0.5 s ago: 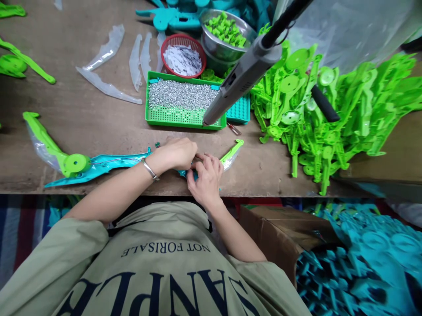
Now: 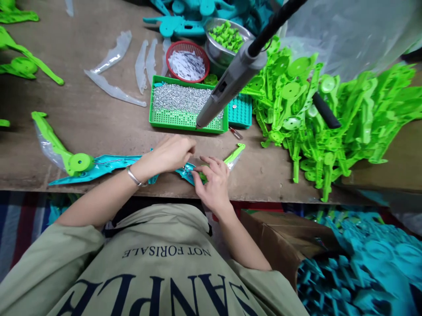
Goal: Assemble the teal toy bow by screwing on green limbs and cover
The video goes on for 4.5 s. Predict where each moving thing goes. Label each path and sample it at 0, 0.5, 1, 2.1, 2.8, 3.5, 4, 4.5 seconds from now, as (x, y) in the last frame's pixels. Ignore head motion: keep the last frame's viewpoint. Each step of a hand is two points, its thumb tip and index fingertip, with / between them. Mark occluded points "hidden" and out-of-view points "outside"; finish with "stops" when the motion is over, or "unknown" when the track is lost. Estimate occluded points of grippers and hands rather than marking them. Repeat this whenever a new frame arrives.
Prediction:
left hand: (186, 152)/(190, 154) (151, 176)/(150, 167) (155, 161)/(145, 144) (158, 160)/(159, 158) (155, 167)/(163, 168) (160, 161)/(165, 161) (162, 157)/(164, 157) (163, 156)/(163, 154)
right hand: (193, 171)/(192, 171) (182, 151)/(174, 150) (155, 149)/(155, 138) (177, 159)/(171, 158) (176, 161)/(169, 159) (189, 166)/(181, 157) (173, 163)/(170, 161) (174, 163)/(171, 162)

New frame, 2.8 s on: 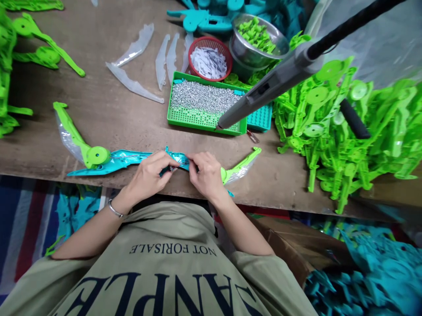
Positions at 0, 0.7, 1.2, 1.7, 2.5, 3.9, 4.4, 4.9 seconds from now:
left hand: (171, 166)/(178, 168) (176, 160)/(180, 161) (177, 156)/(179, 156) (179, 155)/(179, 153) (177, 154)/(177, 142) (178, 158)/(177, 140) (176, 162)/(181, 167) (177, 161)/(172, 160)
right hand: (191, 161)/(183, 158) (204, 168)/(196, 158) (187, 163)/(185, 161) (189, 162)/(185, 162) (190, 163)/(184, 161) (183, 153)/(174, 151) (182, 155)/(175, 156) (180, 157)/(177, 159)

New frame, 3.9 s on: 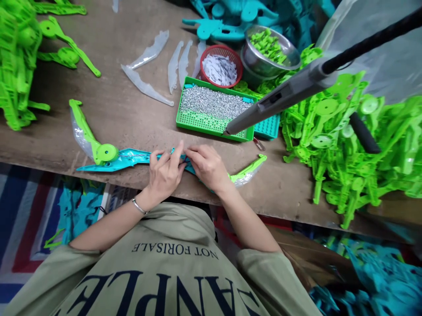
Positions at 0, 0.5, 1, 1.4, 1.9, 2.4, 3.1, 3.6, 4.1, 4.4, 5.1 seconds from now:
left hand: (184, 161)/(185, 142) (182, 164)/(186, 169) (183, 163)/(178, 162) (181, 163)/(177, 149) (182, 163)/(177, 146) (181, 163)/(177, 146) (183, 163)/(177, 144) (183, 167)/(180, 149) (179, 171)/(189, 161) (177, 169)/(185, 163) (184, 161)/(185, 158)
right hand: (189, 156)/(181, 153) (188, 158)/(181, 158) (186, 160)/(183, 161) (185, 160)/(182, 162) (186, 160)/(181, 162) (189, 161)/(184, 161) (182, 156)/(181, 158) (191, 165)/(187, 166) (189, 170)/(179, 164) (189, 171)/(181, 166) (213, 167)/(203, 164)

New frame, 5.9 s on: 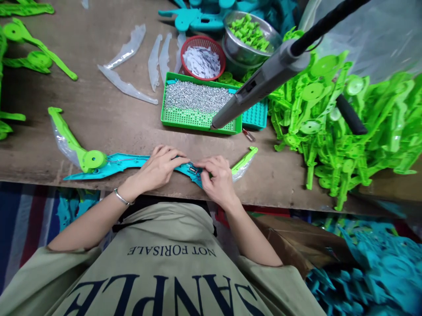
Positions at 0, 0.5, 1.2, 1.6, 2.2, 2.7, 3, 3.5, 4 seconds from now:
left hand: (172, 163)/(190, 161) (173, 162)/(187, 162) (173, 164)/(188, 164) (172, 163)/(188, 164) (171, 163)/(188, 164) (171, 163)/(188, 163) (170, 163)/(188, 164) (176, 158)/(191, 156) (177, 154)/(188, 151)
right hand: (203, 168)/(191, 166) (204, 170)/(195, 170) (202, 173)/(196, 175) (203, 173)/(198, 175) (203, 171)/(192, 168) (204, 169)/(192, 165) (203, 172)/(191, 167) (210, 166)/(202, 167) (209, 166)/(201, 165)

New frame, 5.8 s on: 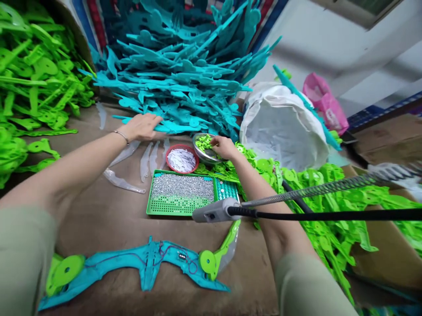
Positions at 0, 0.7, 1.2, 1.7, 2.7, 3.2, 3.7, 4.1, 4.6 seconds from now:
teal bow cover shell: (158, 127) (133, 158) (79, 224) (108, 235) (96, 267) outside outside outside (53, 312)
small green plastic peg: hidden hidden hidden hidden hidden (151, 310) (155, 296) (153, 297) outside
small green plastic peg: hidden hidden hidden hidden hidden (161, 308) (165, 296) (163, 297) (189, 274)
right hand: (215, 147)/(209, 144) (205, 148)/(209, 146) (209, 148)/(209, 145) (211, 150)/(213, 148) (241, 213)/(257, 218) outside/(163, 310) (150, 300)/(166, 301) (148, 299)/(164, 301) (173, 284)/(181, 277)

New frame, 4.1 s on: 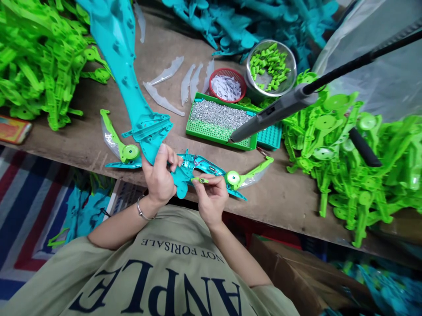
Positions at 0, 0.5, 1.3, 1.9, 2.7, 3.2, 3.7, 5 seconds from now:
teal bow cover shell: (149, 128) (151, 131) (184, 189) (198, 198) (199, 201) (199, 202) (117, 171) (222, 144)
small green plastic peg: (197, 179) (200, 184) (223, 221) (231, 228) (222, 230) (231, 231) hidden hidden
small green plastic peg: (205, 181) (231, 169) (217, 162) (197, 139) (198, 141) (204, 142) (248, 241) (274, 216)
left hand: (170, 137)/(168, 160) (163, 135)/(166, 160) (190, 169)/(192, 171) (206, 184)/(204, 185) (208, 189)/(208, 185) (211, 190)/(214, 190) (126, 169)/(115, 128) (194, 176)/(199, 181)
right hand: (194, 179)/(205, 184) (217, 170)/(221, 172) (222, 163)/(217, 164) (199, 143)/(194, 142) (201, 143)/(193, 144) (199, 151)/(199, 137) (230, 178)/(218, 172) (255, 191)/(250, 179)

